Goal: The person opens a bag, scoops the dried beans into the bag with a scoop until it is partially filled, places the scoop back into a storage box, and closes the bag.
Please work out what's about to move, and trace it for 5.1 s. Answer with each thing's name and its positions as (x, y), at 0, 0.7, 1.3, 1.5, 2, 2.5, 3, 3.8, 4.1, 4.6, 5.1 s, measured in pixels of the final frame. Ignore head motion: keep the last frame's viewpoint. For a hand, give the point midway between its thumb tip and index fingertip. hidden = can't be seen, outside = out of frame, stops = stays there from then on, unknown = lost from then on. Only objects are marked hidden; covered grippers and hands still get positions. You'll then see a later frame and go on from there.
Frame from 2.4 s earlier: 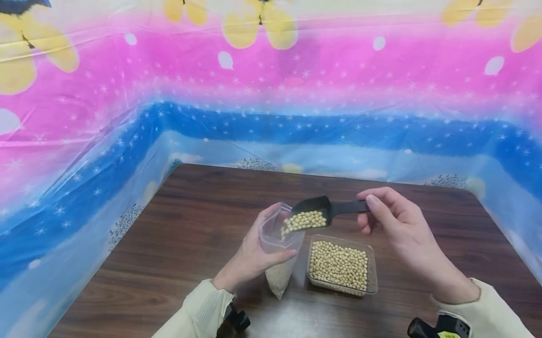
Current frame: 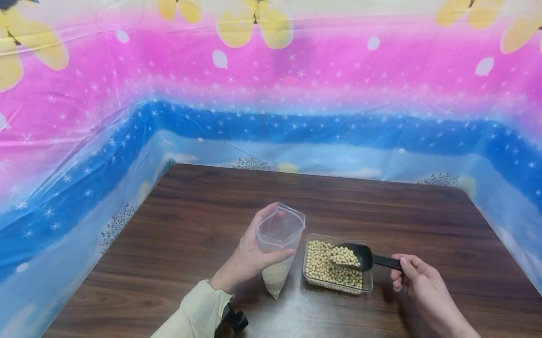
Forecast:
black plastic scoop: (364, 258) (380, 223) (327, 202) (317, 207) (364, 223) (366, 260) (347, 259) (355, 258) (371, 246) (358, 207) (317, 213)
right hand: (384, 251) (402, 221) (356, 193) (347, 194) (382, 211) (376, 243) (367, 249) (379, 253) (393, 245) (390, 214) (353, 207)

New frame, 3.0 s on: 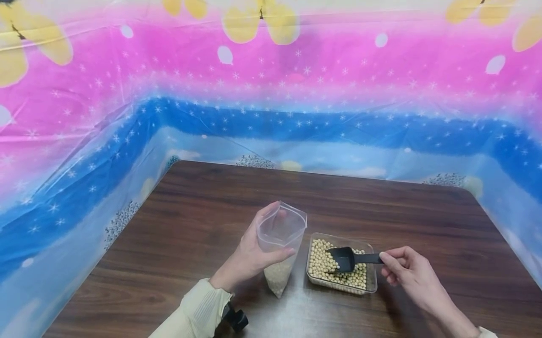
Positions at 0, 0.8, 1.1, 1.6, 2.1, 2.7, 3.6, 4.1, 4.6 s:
black plastic scoop: (351, 259) (360, 258) (376, 247) (364, 207) (323, 212) (366, 237) (364, 253) (347, 258) (357, 256)
right hand: (372, 249) (383, 253) (398, 246) (397, 215) (359, 207) (380, 226) (379, 239) (368, 249) (380, 247)

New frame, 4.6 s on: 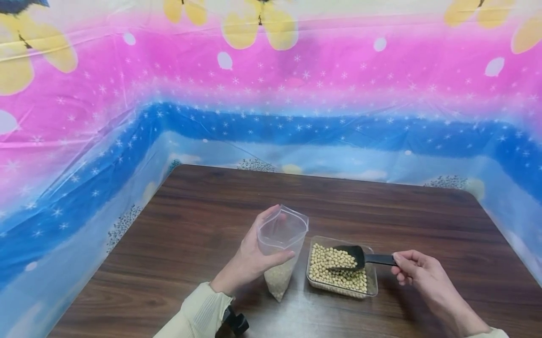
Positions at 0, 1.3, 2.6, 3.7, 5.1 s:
black plastic scoop: (357, 259) (350, 204) (372, 222) (355, 267) (372, 244)
right hand: (381, 250) (387, 208) (399, 214) (376, 256) (394, 245)

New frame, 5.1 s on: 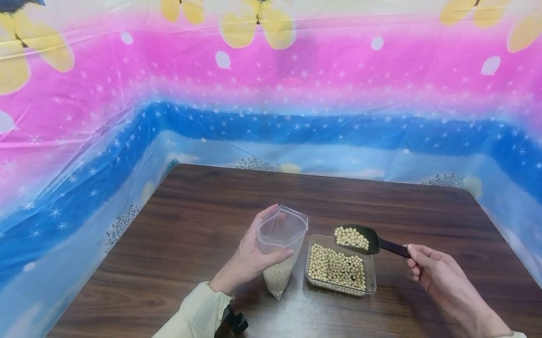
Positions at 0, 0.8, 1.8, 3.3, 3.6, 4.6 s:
black plastic scoop: (370, 242) (335, 206) (369, 254) (346, 260) (355, 257) (344, 208)
right hand: (392, 243) (372, 207) (383, 237) (368, 250) (379, 248) (384, 206)

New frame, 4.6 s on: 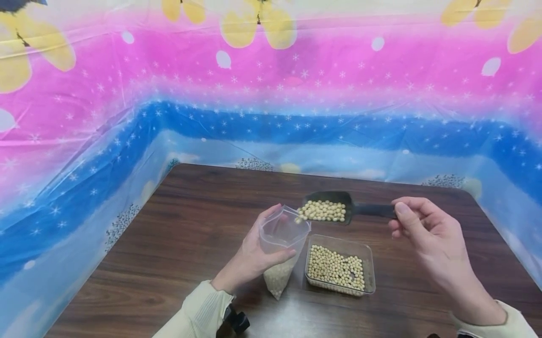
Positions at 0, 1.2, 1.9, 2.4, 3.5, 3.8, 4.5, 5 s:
black plastic scoop: (344, 208) (366, 258) (345, 264) (351, 251) (342, 196) (336, 200) (362, 246) (347, 254)
right hand: (384, 207) (377, 242) (366, 256) (375, 250) (380, 196) (370, 193) (377, 233) (369, 250)

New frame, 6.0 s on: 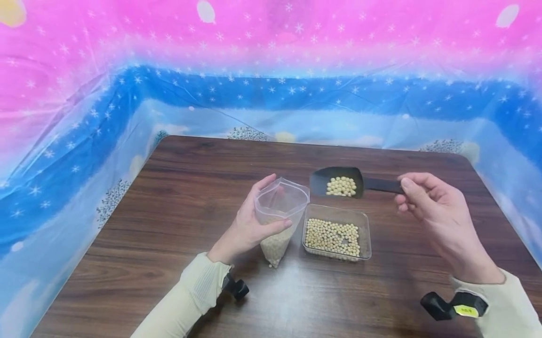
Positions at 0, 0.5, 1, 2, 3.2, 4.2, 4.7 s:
clear plastic zip bag: (279, 219) (279, 220) (282, 219) (275, 226) (271, 204) (263, 218) (262, 217)
black plastic scoop: (354, 183) (328, 188) (349, 231) (335, 240) stops
left hand: (276, 198) (277, 198) (276, 199) (269, 204) (240, 188) (236, 198) (243, 200)
right hand: (388, 184) (366, 181) (376, 221) (279, 192) (294, 190) (287, 205) (273, 203)

